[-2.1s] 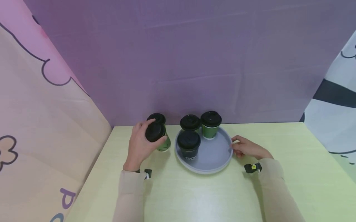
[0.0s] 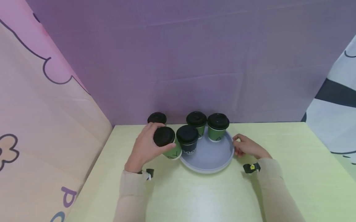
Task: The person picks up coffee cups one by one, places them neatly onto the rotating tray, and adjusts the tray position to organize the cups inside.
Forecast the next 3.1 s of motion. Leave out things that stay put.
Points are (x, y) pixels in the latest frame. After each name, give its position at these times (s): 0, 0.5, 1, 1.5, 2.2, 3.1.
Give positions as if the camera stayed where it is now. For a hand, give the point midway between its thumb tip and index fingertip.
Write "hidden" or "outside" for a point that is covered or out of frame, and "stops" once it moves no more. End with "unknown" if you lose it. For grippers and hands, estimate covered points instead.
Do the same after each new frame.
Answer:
green coffee cup with black lid: (168, 142) (172, 146) (175, 147) (180, 145) (188, 148) (195, 150)
black coffee cup with black lid: (188, 140) (188, 139) (189, 137) (189, 134) (187, 129) (187, 128)
green coffee cup with black lid: (217, 127) (218, 128) (219, 128) (221, 130) (222, 132) (222, 133)
left hand: (171, 135) (176, 139) (179, 141) (184, 139) (192, 140) (199, 145)

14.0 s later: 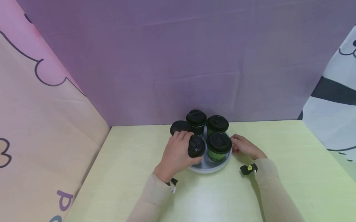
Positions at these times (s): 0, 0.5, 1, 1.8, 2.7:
left hand: (198, 146) (200, 146) (201, 147) (202, 147) (176, 129)

